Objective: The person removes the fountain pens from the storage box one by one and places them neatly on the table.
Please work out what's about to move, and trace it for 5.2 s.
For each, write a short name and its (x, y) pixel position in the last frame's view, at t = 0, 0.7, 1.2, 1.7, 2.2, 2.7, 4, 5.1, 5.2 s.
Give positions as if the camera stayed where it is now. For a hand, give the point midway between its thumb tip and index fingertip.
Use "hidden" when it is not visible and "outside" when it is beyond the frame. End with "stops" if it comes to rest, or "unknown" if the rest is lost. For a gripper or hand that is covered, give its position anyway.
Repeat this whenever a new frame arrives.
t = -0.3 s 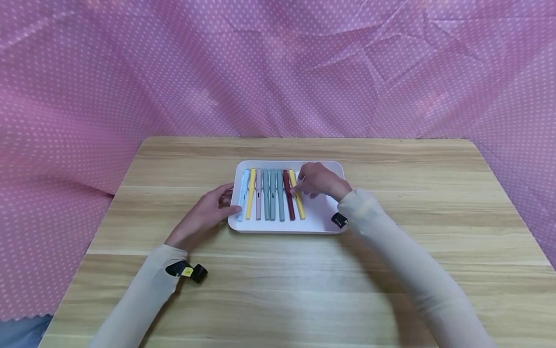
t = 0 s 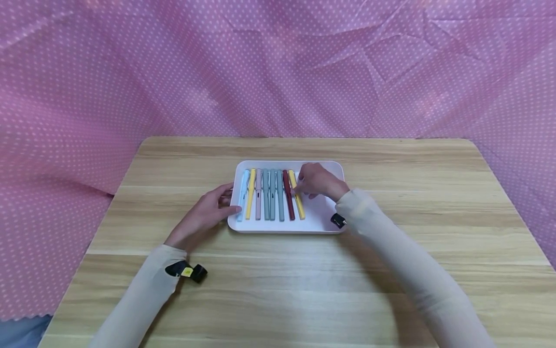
yellow fountain pen: (298, 194) (303, 193) (305, 193) (304, 192) (300, 188) (308, 179) (356, 174) (355, 183) (355, 183)
right hand: (292, 188) (296, 189) (297, 191) (296, 192) (292, 187) (300, 177) (350, 171) (349, 181) (349, 181)

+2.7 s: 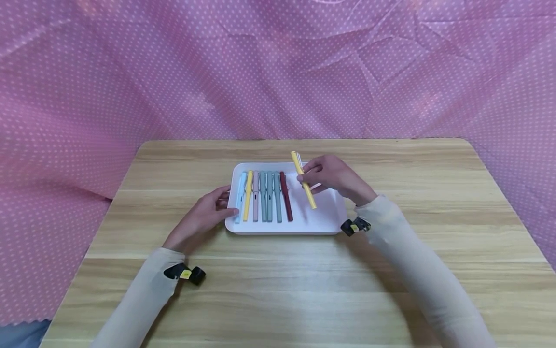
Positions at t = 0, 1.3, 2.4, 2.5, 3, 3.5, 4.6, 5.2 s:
yellow fountain pen: (304, 180) (352, 174) (352, 183) stops
right hand: (297, 178) (346, 172) (345, 181) (346, 181) (348, 182) (349, 182) (357, 168) (342, 162)

